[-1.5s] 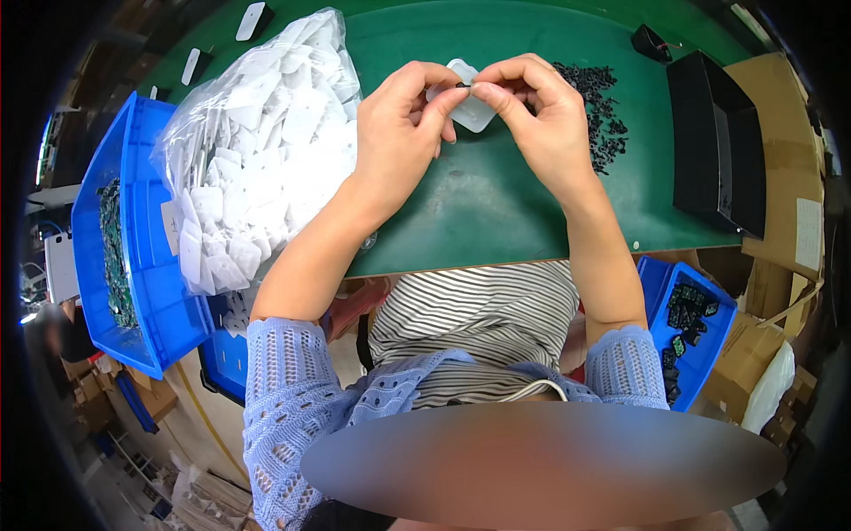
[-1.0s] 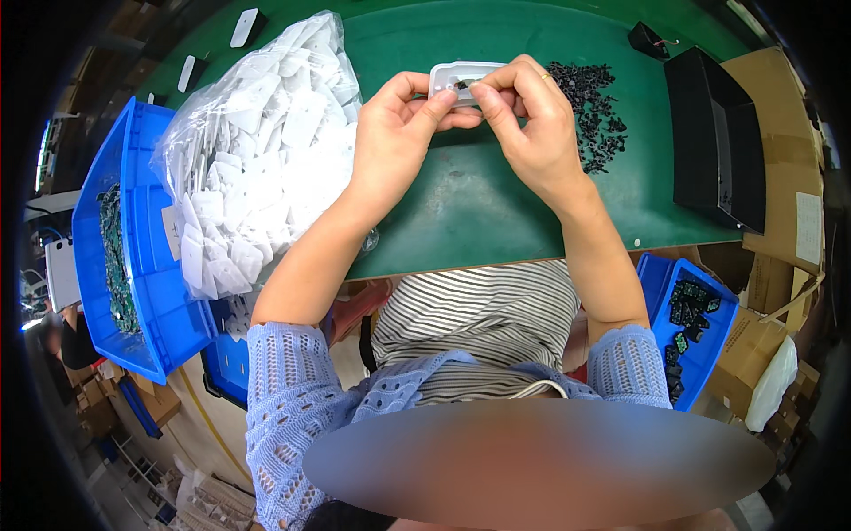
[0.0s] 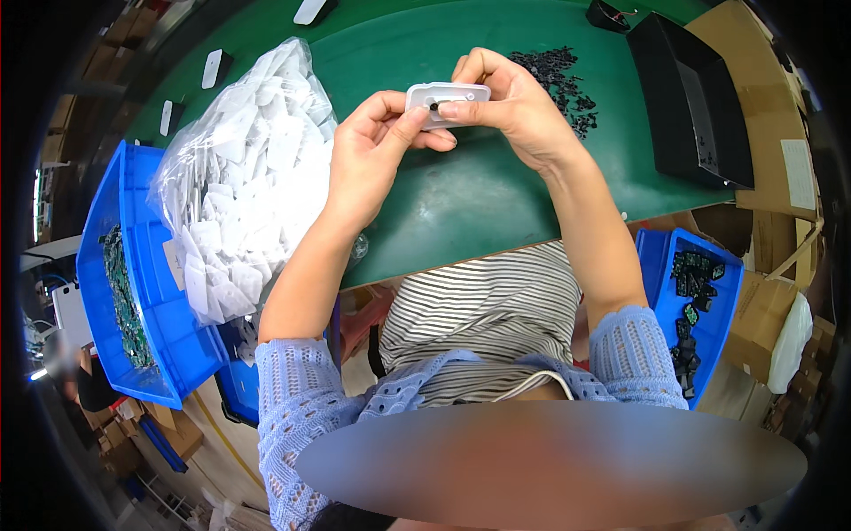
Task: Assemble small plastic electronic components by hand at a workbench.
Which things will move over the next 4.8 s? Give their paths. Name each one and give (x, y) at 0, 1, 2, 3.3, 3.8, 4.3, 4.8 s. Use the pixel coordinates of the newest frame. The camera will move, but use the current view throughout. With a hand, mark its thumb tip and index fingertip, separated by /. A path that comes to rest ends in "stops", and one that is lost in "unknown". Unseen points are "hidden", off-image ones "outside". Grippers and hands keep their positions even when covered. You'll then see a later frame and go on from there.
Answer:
white plastic cover: (447, 104) (418, 91) (427, 91) (430, 147) (430, 147) (430, 147) (433, 136)
small black button piece: (435, 106) (418, 92) hidden (430, 140) (430, 140) (430, 140) (431, 128)
black housing with circuit board: hidden hidden hidden (705, 287) (570, 247) (535, 249) (539, 201)
left hand: (421, 105)/(427, 108) (404, 87)/(408, 95) (392, 104)/(404, 95) (347, 123)/(340, 105) (548, 234)/(549, 199) (515, 227)/(519, 193) (439, 147)/(425, 101)
right hand: (442, 108)/(461, 93) (439, 91)/(450, 67) (422, 113)/(433, 93) (687, 280)/(689, 265) (559, 244)/(566, 204) (544, 247)/(540, 212) (577, 191)/(545, 161)

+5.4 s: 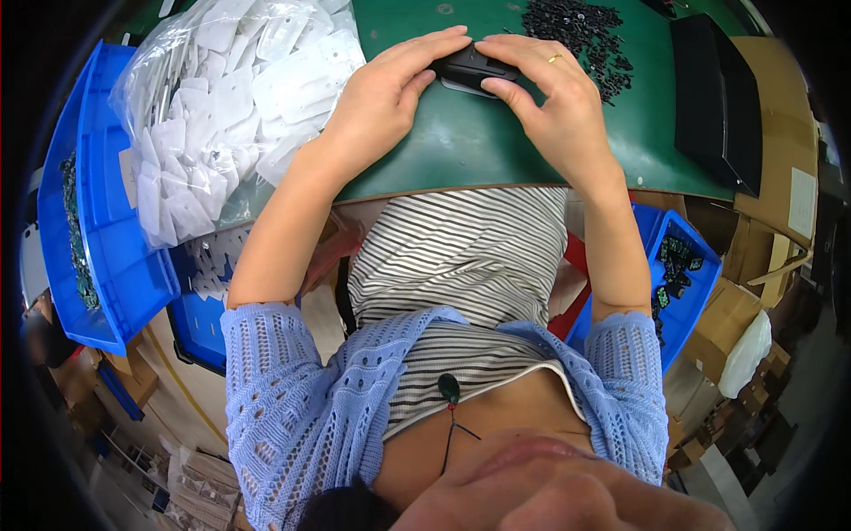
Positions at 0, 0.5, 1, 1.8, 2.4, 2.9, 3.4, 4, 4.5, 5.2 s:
white plastic cover: (465, 88) outside outside outside stops
black housing with circuit board: (475, 68) (468, 75) outside outside stops
white plastic cover: hidden hidden hidden hidden hidden outside (452, 4) (461, 9) outside (464, 12)
small black button piece: hidden hidden hidden hidden hidden hidden outside outside outside (405, 14)
left hand: (428, 71)/(464, 37) (416, 85)/(457, 55) outside (401, 29)/(374, 22) (210, 49)/(216, 32) outside outside (453, 3)/outside (451, 0)/outside (447, 11)/(446, 16)
right hand: (494, 79)/(489, 47) (486, 89)/(476, 59) (561, 7)/outside (558, 13)/(564, 10) (575, 3)/(574, 1) outside outside outside (474, 2)/(484, 2) (462, 19)/(478, 7)

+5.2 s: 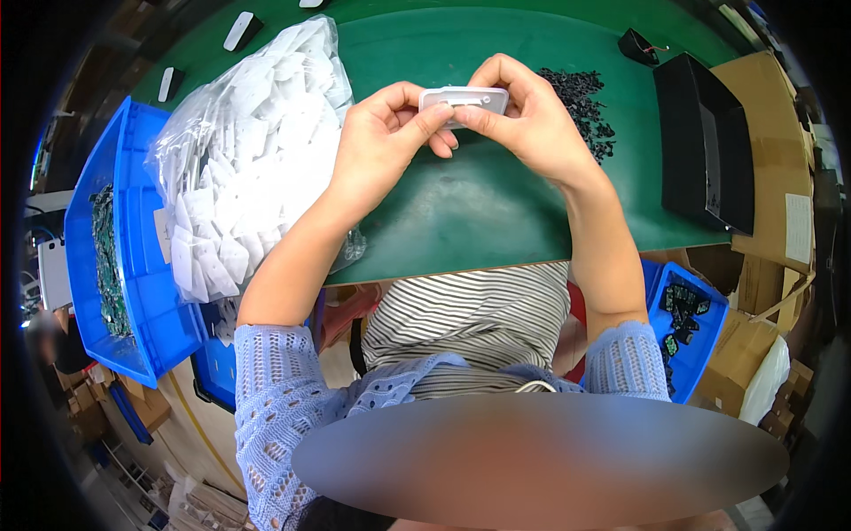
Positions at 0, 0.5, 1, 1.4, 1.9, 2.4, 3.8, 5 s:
white plastic cover: (463, 102) (392, 116) (371, 109) (387, 105) (448, 139) (505, 205) (498, 2) outside
small black button piece: (414, 101) (390, 111) (371, 105) (404, 116) (448, 134) (510, 204) hidden hidden
black housing with circuit board: hidden hidden (621, 323) (661, 339) (632, 236) (568, 213) hidden outside
left hand: (447, 105)/(447, 107) (393, 81)/(397, 83) (377, 105)/(360, 80) (396, 112)/(385, 73) (427, 154)/(445, 121) (471, 199)/(498, 168) outside (255, 122)/(250, 98)
right hand: (461, 112)/(475, 96) (599, 201)/(623, 180) (606, 324)/(620, 312) (654, 330)/(658, 324) (612, 238)/(642, 223) (568, 233)/(583, 196) (551, 99)/(567, 77) (575, 61)/(573, 62)

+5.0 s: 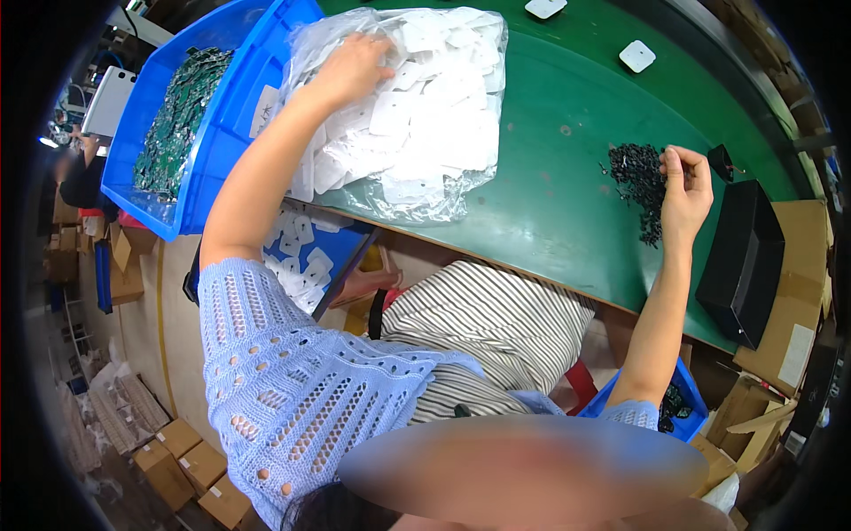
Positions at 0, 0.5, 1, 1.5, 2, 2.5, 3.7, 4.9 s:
white plastic cover: hidden hidden (537, 120) (561, 153) (555, 155) (597, 111) (593, 115) (593, 133)
small black button piece: hidden (625, 109) (634, 118) (640, 115) (648, 114) (613, 122) (588, 125) (582, 127)
white plastic cover: hidden hidden (541, 88) (537, 105) stops
left hand: (388, 67)/(394, 45) (418, 63)/(413, 49) (545, 107)/(555, 76) (560, 176)/(550, 126) (550, 161)/(534, 127) (597, 136)/(604, 123) (583, 130)/(580, 120) (572, 126)/(575, 114)
right hand: (672, 150)/(669, 149) (638, 110)/(628, 105) (646, 121)/(638, 119) (654, 119)/(646, 118) (659, 116)/(650, 114) (628, 122)/(618, 120) (600, 137)/(605, 134) (594, 135)/(604, 134)

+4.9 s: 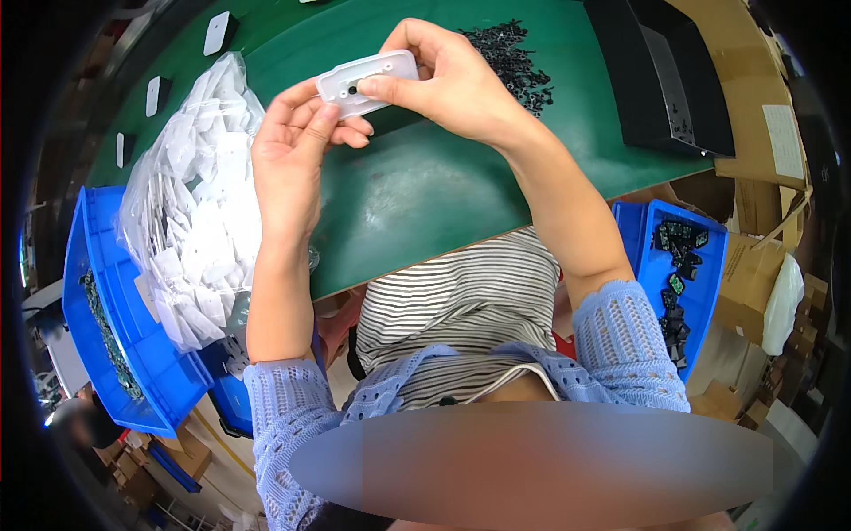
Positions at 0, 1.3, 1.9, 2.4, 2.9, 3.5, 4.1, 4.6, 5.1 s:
white plastic cover: (368, 82) (347, 137) (423, 164) (424, 168) (414, 190) (418, 128) hidden hidden hidden
small black button piece: (352, 89) (368, 137) (427, 163) (429, 166) hidden hidden hidden hidden hidden
black housing with circuit board: hidden (675, 237) (533, 168) (489, 166) (410, 175) (410, 107) hidden hidden hidden
white plastic cover: (298, 110) (298, 110) (298, 110) (298, 110) (298, 110) (298, 110) (298, 110) (299, 101) (366, 176)
left hand: (339, 101)/(339, 82) (362, 158)/(359, 112) (416, 186)/(412, 145) (403, 181)/(400, 144) (371, 186)/(401, 153) (399, 119)/(396, 90) outside (295, 110)/(285, 95) (358, 181)/(366, 163)
right hand: (367, 87)/(384, 70) (661, 238)/(671, 231) (562, 141)/(568, 122) (520, 177)/(509, 143) (448, 182)/(425, 154) (456, 123)/(442, 90) (500, 107)/(494, 88) (441, 104)/(444, 90) (432, 108)/(424, 93)

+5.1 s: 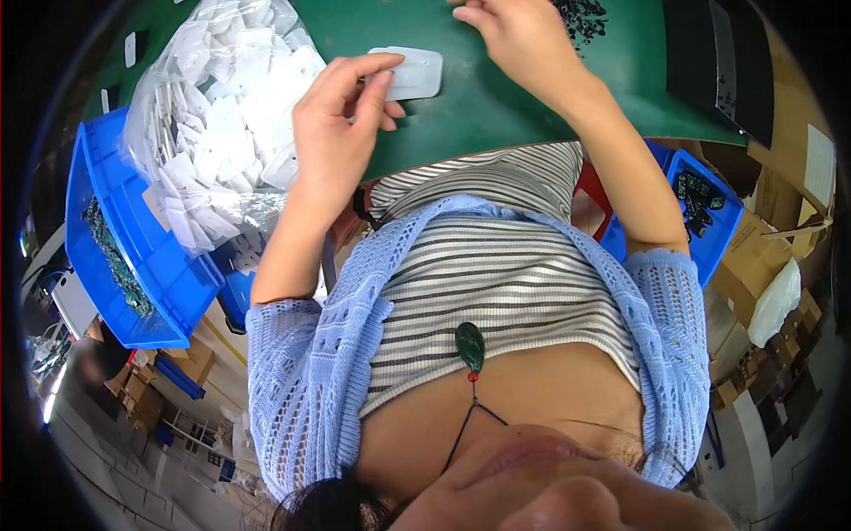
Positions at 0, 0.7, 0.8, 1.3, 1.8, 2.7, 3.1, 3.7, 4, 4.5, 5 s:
white plastic cover: (406, 73) (518, 86) (520, 76) (527, 85) (529, 112) (592, 145) (575, 156) (376, 23) (333, 20) (378, 23) (472, 69)
small black button piece: hidden (519, 84) (518, 86) (520, 92) (542, 112) (576, 148) (497, 83) (377, 19) (331, 16) (380, 18) (477, 68)
black housing with circuit board: hidden hidden hidden hidden hidden hidden hidden hidden (625, 192) (654, 214) (586, 85)
left hand: (394, 77)/(404, 60) (506, 91)/(505, 60) (506, 90)/(504, 65) (518, 105)/(513, 96) (517, 124)/(520, 114) (586, 155)/(584, 148) (566, 162)/(566, 156) outside outside (396, 48)/(378, 15) (448, 89)/(464, 55)
right hand: (479, 14)/outside (539, 100)/(548, 96) (538, 103)/(549, 99) (536, 105)/(545, 98) (533, 135)/(550, 123) (588, 166)/(610, 165) (579, 172)/(584, 156) (669, 197)/(679, 188) (617, 192)/(629, 182) (651, 208)/(654, 207) (594, 95)/(598, 57)

